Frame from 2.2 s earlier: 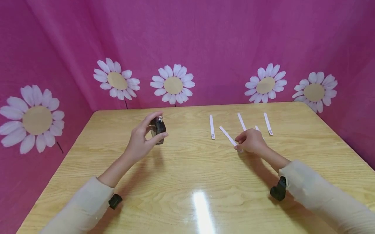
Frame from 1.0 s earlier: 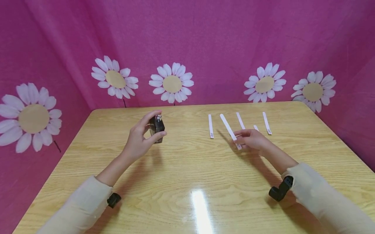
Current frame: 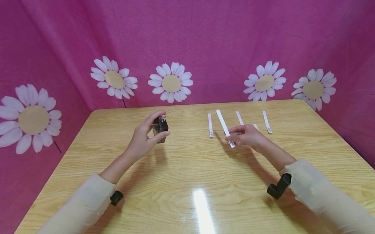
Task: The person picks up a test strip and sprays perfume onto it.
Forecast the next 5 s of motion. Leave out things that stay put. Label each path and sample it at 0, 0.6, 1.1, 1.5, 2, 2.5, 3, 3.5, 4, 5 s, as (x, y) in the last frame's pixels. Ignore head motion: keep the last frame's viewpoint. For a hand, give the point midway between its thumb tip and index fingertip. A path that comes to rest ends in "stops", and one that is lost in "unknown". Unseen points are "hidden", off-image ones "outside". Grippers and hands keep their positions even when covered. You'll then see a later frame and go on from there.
white paper test strip: (226, 129) (220, 130) (218, 129) (216, 128) (214, 127) (212, 127) (211, 128) (217, 129) (233, 134) (236, 137)
right hand: (228, 134) (224, 135) (222, 135) (221, 134) (219, 133) (217, 134) (216, 134) (222, 136) (235, 139) (238, 140)

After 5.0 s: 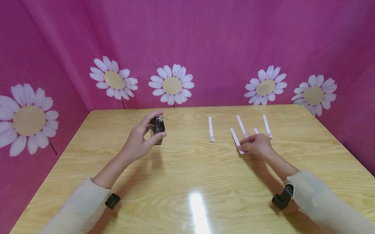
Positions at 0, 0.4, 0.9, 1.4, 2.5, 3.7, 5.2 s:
right hand: (239, 144) (241, 145) (228, 139) (213, 133) (215, 135) (216, 137) (213, 138)

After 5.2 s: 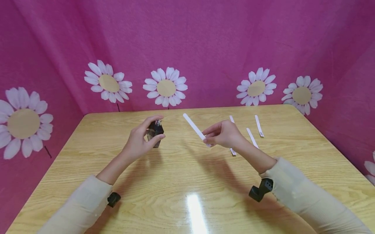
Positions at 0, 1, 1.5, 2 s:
white paper test strip: (197, 130) (200, 130) (209, 128) (213, 129)
left hand: (167, 126) (167, 123) (162, 122) (163, 119)
right hand: (206, 137) (208, 137) (215, 134) (218, 135)

